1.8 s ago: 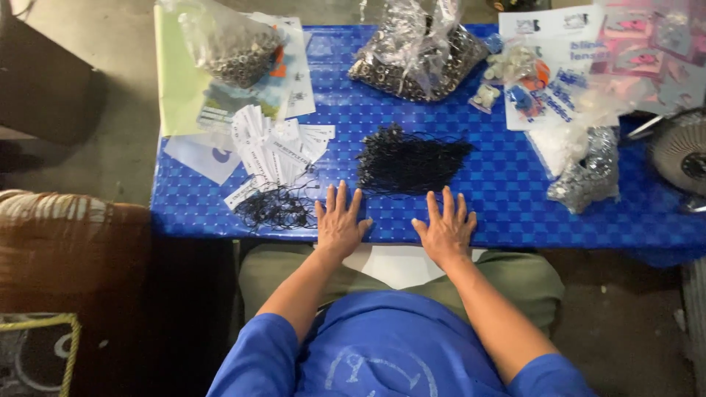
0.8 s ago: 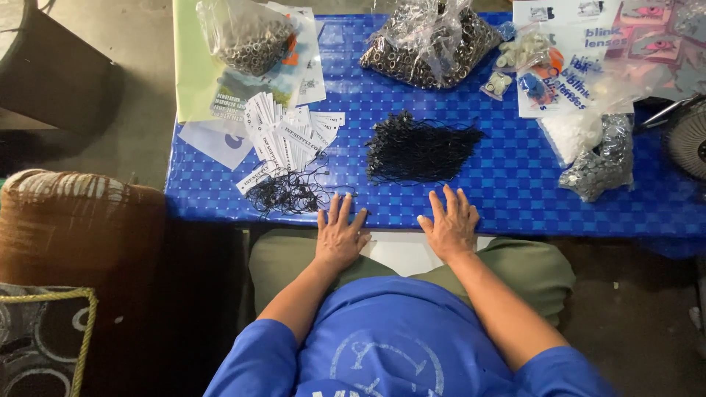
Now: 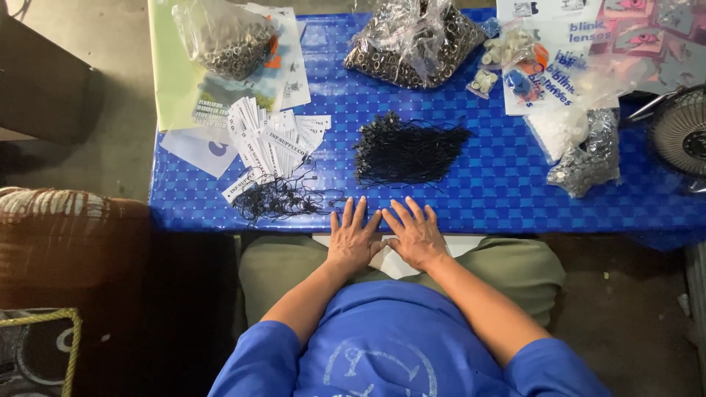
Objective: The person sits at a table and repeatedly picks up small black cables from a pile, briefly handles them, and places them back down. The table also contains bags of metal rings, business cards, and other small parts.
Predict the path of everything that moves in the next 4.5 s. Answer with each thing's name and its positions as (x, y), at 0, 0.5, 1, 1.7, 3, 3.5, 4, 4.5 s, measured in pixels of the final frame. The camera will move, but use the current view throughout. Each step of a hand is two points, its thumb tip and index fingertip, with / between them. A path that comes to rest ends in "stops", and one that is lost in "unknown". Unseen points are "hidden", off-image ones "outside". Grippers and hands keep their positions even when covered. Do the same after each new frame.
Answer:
thin black cord: (359, 200) (392, 205) (390, 200) (397, 188) stops
left hand: (384, 244)/(379, 213) (377, 241)/(366, 209) (372, 239)/(360, 208) (382, 243)/(378, 210) (385, 236)/(382, 201) (385, 243)/(380, 207) (376, 246)/(378, 210) (386, 236)/(388, 204)
right hand: (389, 240)/(383, 212) (422, 217)/(437, 198) (404, 230)/(415, 211) (430, 210)/(445, 187) (427, 214)/(440, 192) stops

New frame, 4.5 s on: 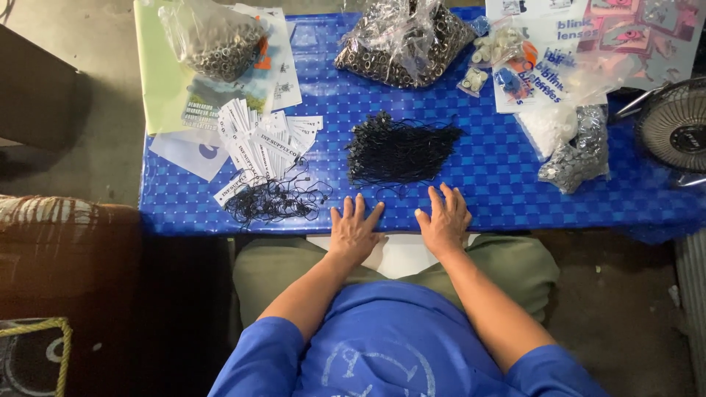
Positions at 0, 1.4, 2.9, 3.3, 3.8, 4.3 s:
left hand: (380, 235)/(381, 203) (363, 224)/(351, 196) (321, 211)/(300, 194) (325, 216)/(302, 196) (324, 214)/(297, 197) (324, 216)/(293, 192)

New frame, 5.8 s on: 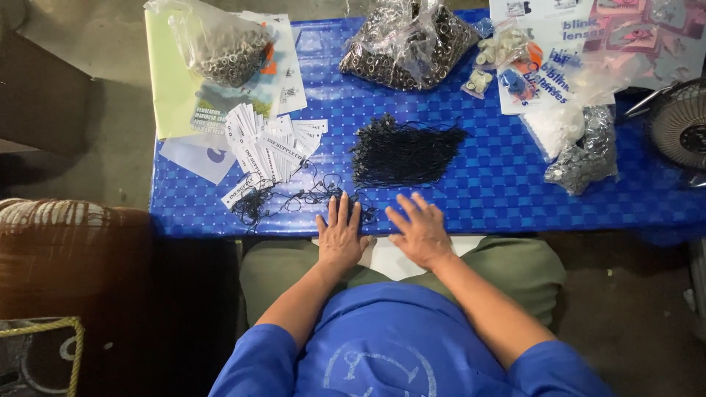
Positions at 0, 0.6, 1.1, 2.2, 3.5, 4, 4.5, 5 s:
tangled pile of black cords: (303, 201) (302, 202) (300, 203) (294, 202) (280, 198) stops
thin black cord: hidden hidden hidden hidden (378, 205) (396, 208) (399, 212) (395, 219)
left hand: (371, 239)/(358, 205) (364, 239)/(348, 205) (363, 238)/(345, 206) (355, 229)/(344, 204) (377, 229)/(377, 207) (392, 226)/(394, 223) (389, 226)/(390, 226) (399, 227)/(396, 227)
right hand: (390, 236)/(386, 210) (393, 234)/(388, 211) (395, 234)/(388, 211) (377, 230)/(375, 205) (404, 227)/(406, 209) (409, 220)/(411, 205) (410, 220)/(411, 206) (397, 231)/(395, 229)

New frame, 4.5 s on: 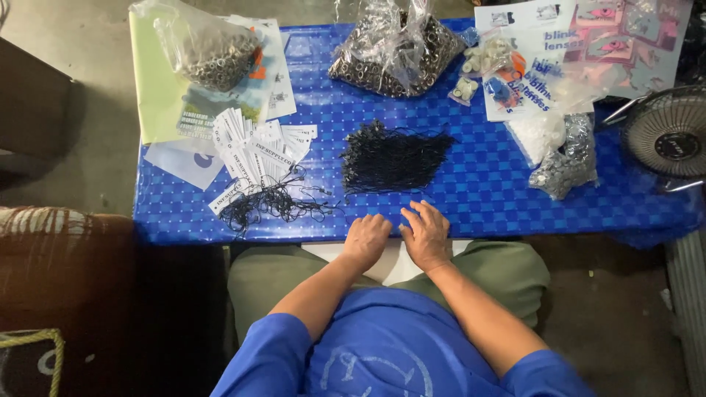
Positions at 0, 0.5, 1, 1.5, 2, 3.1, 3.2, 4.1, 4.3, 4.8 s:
thin black cord: (392, 218) (387, 226) (367, 217) (378, 201) (383, 198) (383, 195) hidden hidden hidden hidden
left hand: (382, 232)/(383, 232) (392, 234)/(389, 234) (347, 225)/(342, 227) (347, 229)/(352, 225) (343, 219)/(343, 217) (342, 217)/(339, 216) (342, 216)/(340, 215) (338, 228)/(339, 226) (341, 237)/(343, 235) (331, 243)/(333, 241)
right hand: (402, 226)/(403, 212) (389, 237)/(388, 235) (390, 234)/(386, 220) (405, 225)/(407, 207) (410, 223)/(423, 204) (408, 227)/(407, 204) (408, 226)/(406, 204) (407, 228)/(408, 204) (398, 231)/(397, 205) (395, 231)/(399, 205)

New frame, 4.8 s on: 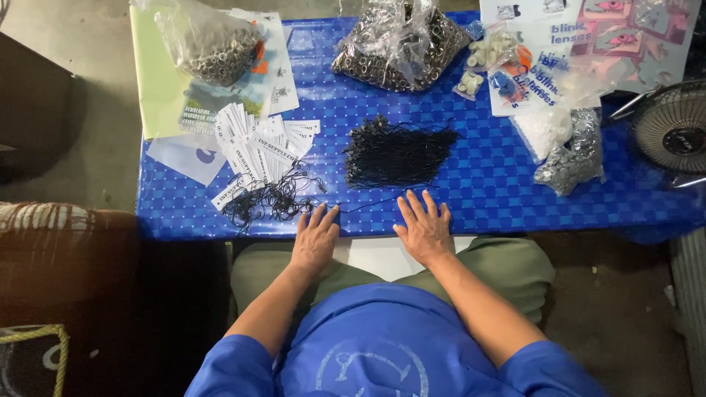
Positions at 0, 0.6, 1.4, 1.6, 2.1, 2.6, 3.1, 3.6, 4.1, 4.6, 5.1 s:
thin black cord: (370, 204) (371, 203) (367, 206) (367, 205) (380, 190) hidden hidden hidden hidden hidden hidden
thin black cord: hidden hidden hidden hidden hidden (343, 204) (340, 189) (356, 208) (380, 201) (390, 201) (391, 187)
left hand: (331, 237)/(334, 235) (332, 232)/(334, 230) (333, 234)/(334, 233) (334, 234)/(333, 233) (349, 220)/(348, 217) (361, 217)/(358, 217) (332, 185)/(334, 188) (322, 197)/(323, 192) (336, 214)/(336, 201) (346, 215)/(349, 197) (354, 209)/(350, 188)
right hand: (396, 225)/(399, 199) (396, 226)/(400, 200) (384, 228)/(387, 199) (387, 229)/(391, 202) (395, 225)/(410, 195) (368, 234)/(361, 206) (351, 215)/(352, 182) (392, 210)/(391, 212) (426, 205)/(424, 197) (424, 222)/(427, 204) (418, 214)/(431, 190)

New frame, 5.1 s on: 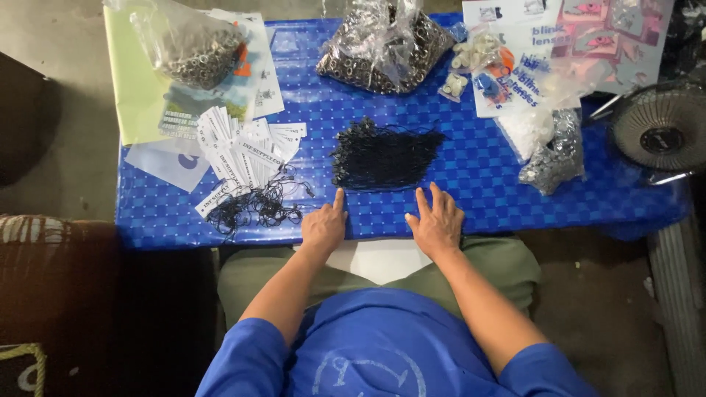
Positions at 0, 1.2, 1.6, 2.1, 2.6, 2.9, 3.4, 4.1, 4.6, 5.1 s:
thin black cord: hidden (304, 206) (319, 205) (336, 208) (349, 210) (359, 209) (368, 211) (390, 204) (380, 205) (377, 206)
left hand: (345, 213)/(340, 191) (304, 202)/(300, 204) (319, 201)/(323, 207) (301, 198)/(298, 196) (304, 212)/(301, 198) (333, 222)/(326, 202) (343, 231)/(333, 206) (363, 239)/(354, 208) (357, 238)/(338, 207) (356, 238)/(336, 207)
right hand: (409, 216)/(421, 192) (404, 210)/(407, 189) (325, 225)/(318, 201) (366, 214)/(366, 224) (394, 214)/(397, 218) (410, 215)/(413, 219) (418, 214)/(421, 219) (443, 212)/(439, 202) (415, 232)/(424, 211) (430, 224)/(424, 220)

